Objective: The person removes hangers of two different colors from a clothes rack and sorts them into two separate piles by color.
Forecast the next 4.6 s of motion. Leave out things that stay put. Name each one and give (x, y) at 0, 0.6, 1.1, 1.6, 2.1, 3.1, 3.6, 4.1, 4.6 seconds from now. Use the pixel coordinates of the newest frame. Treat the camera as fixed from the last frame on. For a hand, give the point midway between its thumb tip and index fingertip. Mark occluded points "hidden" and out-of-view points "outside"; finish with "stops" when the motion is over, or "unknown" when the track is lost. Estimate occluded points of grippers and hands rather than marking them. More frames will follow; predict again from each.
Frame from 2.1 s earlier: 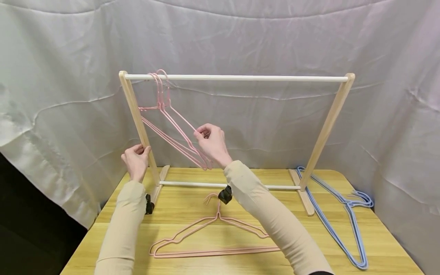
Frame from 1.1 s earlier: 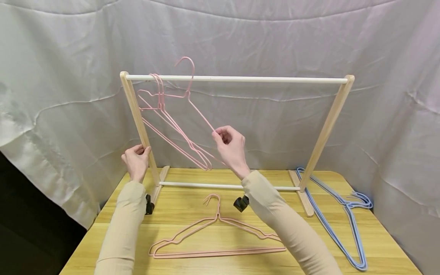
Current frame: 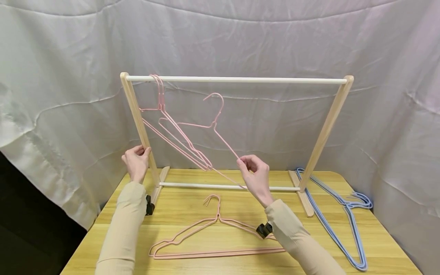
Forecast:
pink wire hanger: (207, 142) (221, 163) (222, 182) (217, 198) (216, 215) (218, 230) stops
right hand: (239, 161) (252, 176) (253, 189) (250, 200) (248, 212) (251, 224) (251, 226) (250, 220) (216, 153)

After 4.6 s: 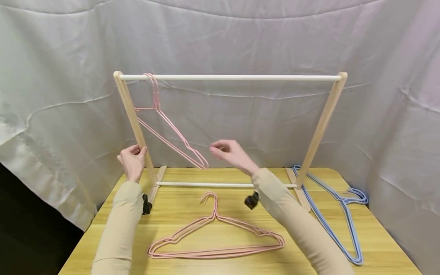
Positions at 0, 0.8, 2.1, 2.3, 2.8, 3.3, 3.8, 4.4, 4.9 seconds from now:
pink wire hanger: (166, 127) (166, 127) (171, 120) (175, 116) (187, 119) (203, 126) (212, 134) (218, 154) (218, 177)
right hand: (212, 152) (188, 144) (196, 135) (200, 133) (214, 138) (232, 146) (241, 155) (248, 170) (249, 187)

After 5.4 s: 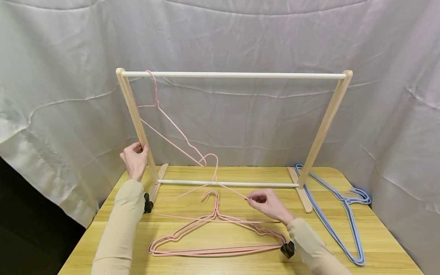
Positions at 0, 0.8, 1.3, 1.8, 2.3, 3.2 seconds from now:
pink wire hanger: (214, 196) (215, 221) (216, 228) stops
right hand: (248, 201) (247, 221) (249, 226) (250, 226) (248, 209) (186, 134)

